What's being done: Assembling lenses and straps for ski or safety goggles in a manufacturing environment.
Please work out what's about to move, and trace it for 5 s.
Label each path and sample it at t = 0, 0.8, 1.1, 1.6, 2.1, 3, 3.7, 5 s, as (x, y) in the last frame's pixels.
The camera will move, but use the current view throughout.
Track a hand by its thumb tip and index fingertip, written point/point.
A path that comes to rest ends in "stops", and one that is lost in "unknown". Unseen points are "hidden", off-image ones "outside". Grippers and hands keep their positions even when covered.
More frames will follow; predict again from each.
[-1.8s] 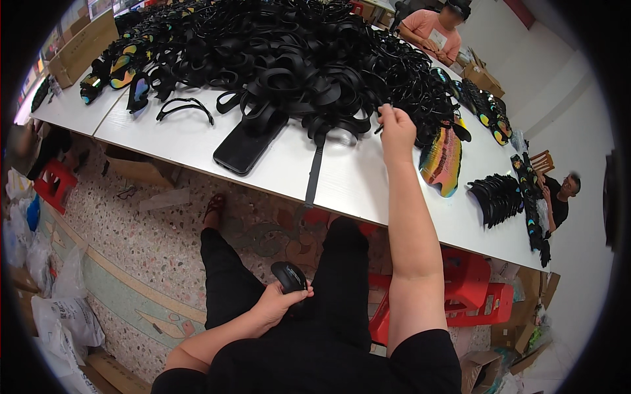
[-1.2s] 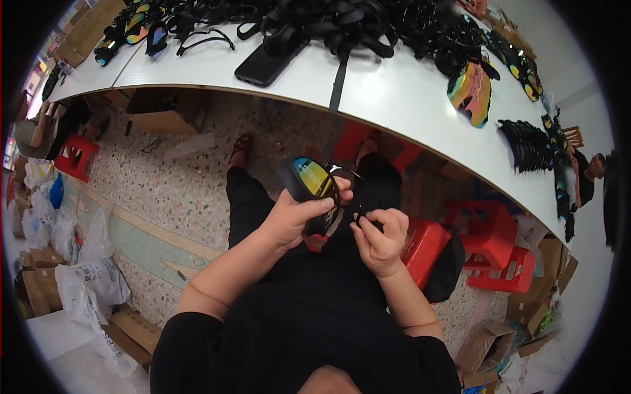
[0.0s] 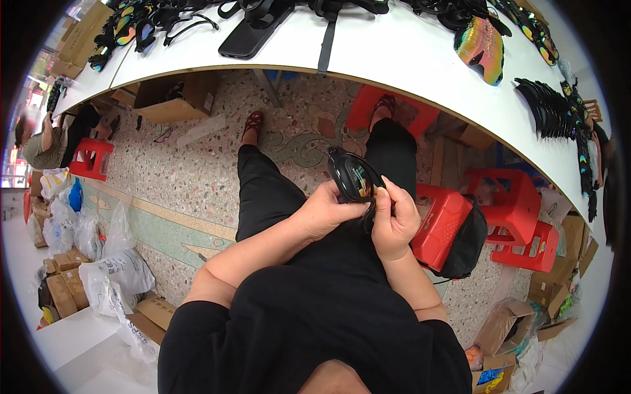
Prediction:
black goggles with mirrored lens: (352, 178) (347, 163) (375, 198) (382, 200) (385, 206) stops
thin black plastic goggle rim: (362, 180) (357, 165) (378, 200) (384, 200) (387, 207) stops
left hand: (366, 206)/(369, 189) (361, 178)/(362, 164) (334, 168)/(337, 159) (390, 199)/(382, 176) (386, 203)/(384, 182) (380, 192)/(381, 185) (380, 194)/(378, 192) (378, 213)/(368, 204)
right hand: (379, 190)/(383, 177) (378, 192)/(373, 190) (405, 184)/(403, 177) (404, 175)/(404, 164) (398, 207)/(403, 199) (394, 202)/(394, 188) (404, 198)/(400, 191) (389, 216)/(412, 186)

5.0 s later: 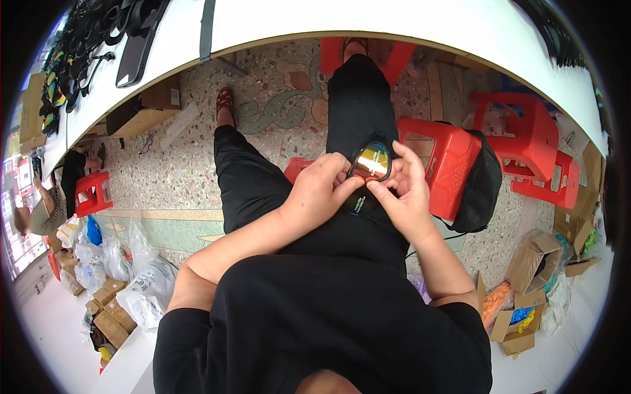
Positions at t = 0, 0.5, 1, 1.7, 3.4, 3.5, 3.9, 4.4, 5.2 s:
black goggles with mirrored lens: (369, 173) (372, 183) (355, 174) (377, 182) (373, 182) (372, 182) (368, 178) (339, 188) (330, 196)
thin black plastic goggle rim: (370, 173) (372, 184) (355, 175) (378, 182) (374, 182) (373, 182) (369, 178) (339, 190) (331, 198)
left hand: (357, 184)/(342, 177) (369, 182)/(361, 171) (322, 147)/(323, 143) (367, 165)/(367, 152) (362, 174)/(354, 173) (362, 174)/(354, 174) (357, 178)/(349, 174) (334, 206)/(320, 178) (327, 201)/(316, 178)
right hand: (370, 185)/(393, 143) (396, 190)/(370, 159) (345, 204)/(383, 161) (389, 164)/(386, 160) (365, 193)/(387, 158) (364, 192)/(386, 158) (363, 188)/(380, 152) (337, 191)/(322, 157) (347, 214)/(348, 199)

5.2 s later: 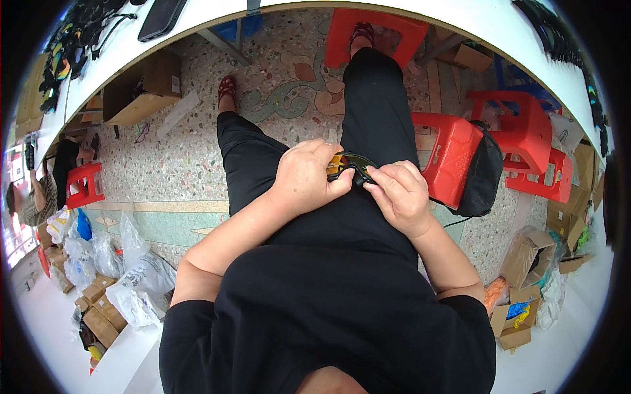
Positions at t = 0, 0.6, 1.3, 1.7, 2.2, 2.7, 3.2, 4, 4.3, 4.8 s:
black goggles with mirrored lens: (351, 168) (357, 182) (362, 191) (359, 187) (357, 192) (361, 183) (369, 176) (372, 171) (373, 166) (378, 180)
thin black plastic goggle rim: (352, 170) (357, 184) (362, 193) (360, 188) (358, 194) (362, 185) (369, 176) (372, 171) (373, 166) (378, 180)
left hand: (347, 175)/(336, 151) (353, 189)/(343, 159) (357, 207)/(351, 164) (344, 217)/(347, 197) (343, 216)/(339, 182) (353, 208)/(348, 157) (361, 187)/(359, 154) (366, 172)/(359, 151) (365, 171)/(358, 150) (365, 197)/(368, 165)
right hand: (367, 187)/(371, 169) (375, 203)/(380, 189) (368, 209)/(375, 170) (369, 206)/(367, 175) (364, 210)/(371, 172) (369, 203)/(377, 161) (367, 198)/(372, 153) (364, 188)/(368, 156) (364, 185)/(368, 149) (373, 184)/(373, 169)

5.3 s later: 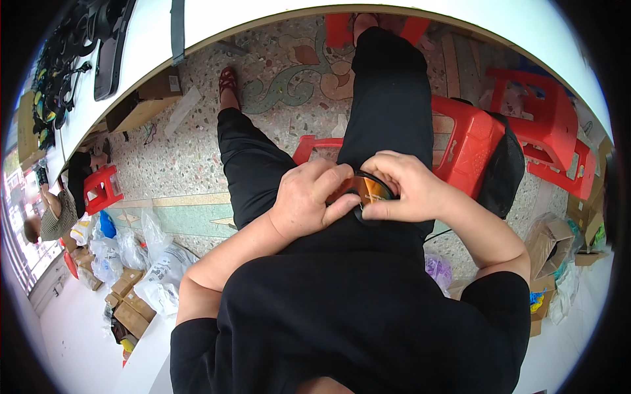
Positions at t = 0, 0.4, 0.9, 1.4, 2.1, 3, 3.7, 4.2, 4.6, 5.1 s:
black goggles with mirrored lens: (364, 191) (370, 188) (371, 186) (362, 186) (372, 194) (374, 184) (360, 205) (355, 202) (364, 193) (359, 187)
thin black plastic goggle rim: (364, 191) (370, 188) (371, 186) (362, 186) (372, 194) (374, 184) (360, 206) (356, 202) (364, 194) (359, 188)
left hand: (356, 202)/(350, 173) (359, 190)/(357, 167) (362, 175)/(358, 161) (363, 208)/(355, 179) (363, 204)/(358, 174) (362, 171)/(358, 156) (348, 234)/(351, 177) (348, 228)/(345, 177) (353, 205)/(352, 170) (350, 197)/(342, 161)
right hand: (362, 216)/(364, 176) (361, 216)/(364, 171) (360, 208)/(368, 167) (367, 214)/(371, 173) (367, 204)/(371, 178) (362, 202)/(373, 163) (371, 234)/(375, 181) (366, 222)/(370, 176) (364, 201)/(379, 170) (364, 203)/(388, 156)

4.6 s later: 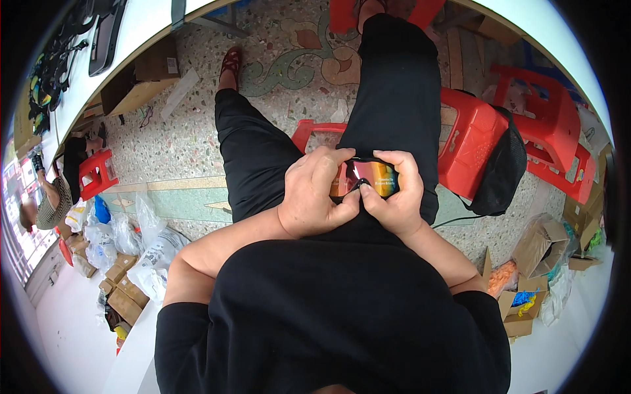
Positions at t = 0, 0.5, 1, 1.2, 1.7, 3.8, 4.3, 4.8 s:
black goggles with mirrored lens: (364, 177) (359, 170) (351, 175) (341, 164) (558, 48) hidden hidden hidden
thin black plastic goggle rim: (364, 178) (359, 171) (351, 177) (341, 164) (559, 46) hidden hidden hidden
left hand: (352, 189)/(352, 152) (349, 180)/(341, 142) (340, 193)/(320, 160) (332, 173)/(316, 145) (328, 148)/(328, 138) unknown
right hand: (363, 185)/(379, 154) (363, 187)/(389, 140) (381, 180)/(405, 151) (383, 174)/(385, 151) (574, 104)/(584, 100) unknown

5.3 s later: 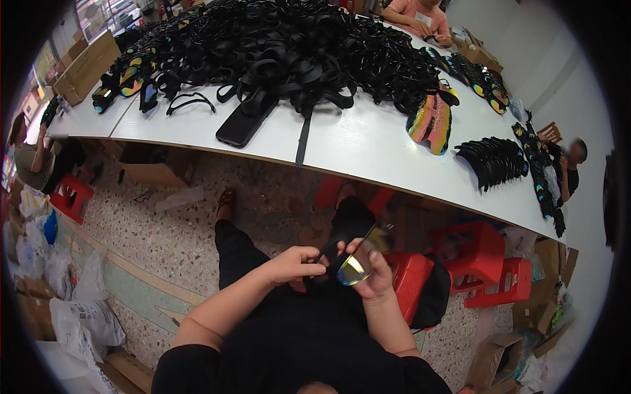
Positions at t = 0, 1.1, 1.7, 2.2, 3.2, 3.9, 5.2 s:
rainbow mirrored goggle lens: (362, 258) (330, 257) (330, 259) (325, 256) (316, 267) (310, 272) (306, 265)
black padded goggle frame: (323, 266) (312, 251) (321, 252) (317, 254) (306, 265) (305, 272) (302, 266)
left hand: (322, 272)/(327, 266) (306, 231)/(309, 232) (308, 237)/(310, 235) (304, 254)/(309, 237) (311, 286)/(324, 245) (303, 293)/(313, 256) (300, 285)/(307, 246)
right hand: (378, 252)/(351, 243) (332, 269)/(343, 251) (332, 270)/(342, 252) (328, 269)/(340, 251) (322, 278)/(331, 260) (330, 275)/(335, 253) (315, 297)/(326, 263)

